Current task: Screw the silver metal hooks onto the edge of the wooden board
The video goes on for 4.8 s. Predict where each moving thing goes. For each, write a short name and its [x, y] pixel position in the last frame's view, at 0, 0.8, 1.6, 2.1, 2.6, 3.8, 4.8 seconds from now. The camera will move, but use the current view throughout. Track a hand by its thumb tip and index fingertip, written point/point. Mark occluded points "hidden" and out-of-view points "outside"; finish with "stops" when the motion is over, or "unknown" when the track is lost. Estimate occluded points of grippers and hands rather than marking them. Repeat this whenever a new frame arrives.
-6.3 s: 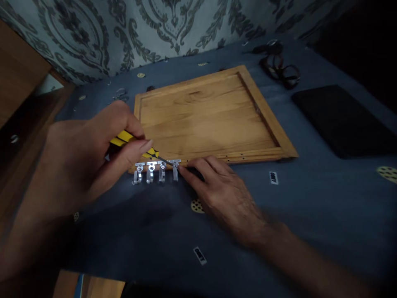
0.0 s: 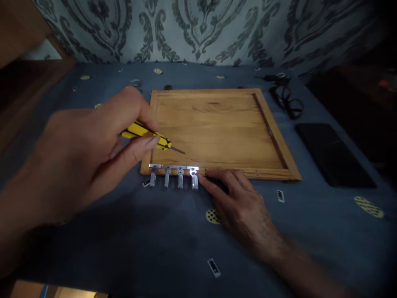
yellow and black screwdriver: [155, 139] [186, 147] stops
left hand: [151, 141]/[149, 128] [172, 142]/[171, 143] [102, 105]/[97, 96] [126, 103]/[122, 94] [124, 107]/[119, 99] [118, 109]/[114, 100] [219, 246]/[223, 252]
right hand: [216, 189]/[197, 177] [217, 190]/[197, 178] [223, 190]/[215, 188] [222, 189]/[213, 184] [220, 189]/[212, 185] [220, 187]/[211, 189] outside/[219, 276]

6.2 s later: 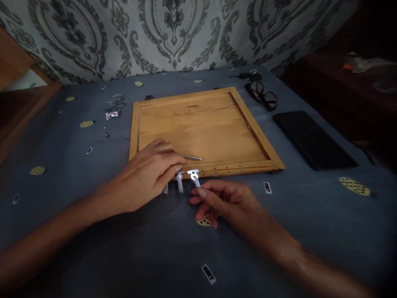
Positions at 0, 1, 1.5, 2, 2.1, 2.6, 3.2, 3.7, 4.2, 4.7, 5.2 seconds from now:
left hand: [182, 165]/[186, 169] [198, 193]/[191, 175] [196, 191]/[192, 174] [197, 190]/[192, 175] [197, 190]/[192, 174] [196, 189]/[192, 176] [197, 188]/[192, 175] [197, 193]/[190, 173] [196, 188]/[189, 174] stops
right hand: [192, 191]/[193, 202] [189, 187]/[194, 204] [206, 191]/[196, 189] [210, 188]/[195, 177] stops

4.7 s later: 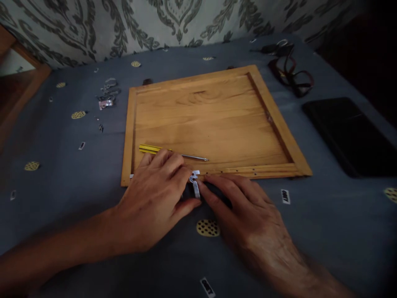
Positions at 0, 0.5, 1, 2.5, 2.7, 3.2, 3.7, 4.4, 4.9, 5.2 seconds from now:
small metal screw: hidden hidden hidden hidden hidden hidden hidden hidden [101, 131] [86, 124]
left hand: [197, 195]/[190, 178] [198, 195]/[190, 179] [196, 194]/[191, 178] [157, 165]/[157, 159] [102, 135]/[109, 131] [86, 126]/[82, 118] [100, 126]/[96, 117] unknown

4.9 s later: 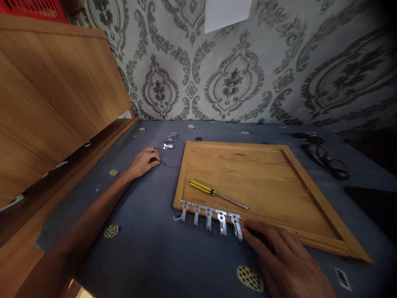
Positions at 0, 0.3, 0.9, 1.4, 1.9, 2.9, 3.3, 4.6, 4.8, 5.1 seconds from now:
yellow and black screwdriver: [215, 193] [215, 193] [215, 193] [215, 193] [215, 193] [215, 193] [214, 192] [223, 191] stops
small metal screw: [161, 161] [157, 155] [233, 209] [235, 214] [237, 216] [233, 216] stops
left hand: [161, 162]/[161, 155] [159, 156]/[158, 149] [232, 207]/[228, 209] [233, 211]/[231, 214] [239, 214]/[231, 214] [213, 189]/[216, 188] [202, 187]/[207, 187] [226, 187]/[225, 176] stops

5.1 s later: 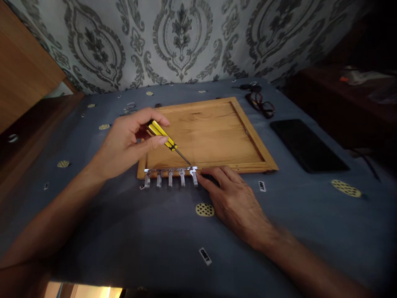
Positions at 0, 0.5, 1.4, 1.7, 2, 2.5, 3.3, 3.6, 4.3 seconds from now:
yellow and black screwdriver: [171, 145] [171, 147] [179, 149] [194, 144] [194, 144] [197, 145] [195, 146] stops
left hand: [170, 138]/[169, 128] [171, 141]/[171, 130] [189, 140]/[186, 134] [203, 141]/[201, 122] [202, 139]/[205, 126] [203, 140]/[214, 127] [206, 139]/[208, 132] [198, 135]/[209, 126] [205, 141]/[206, 133]

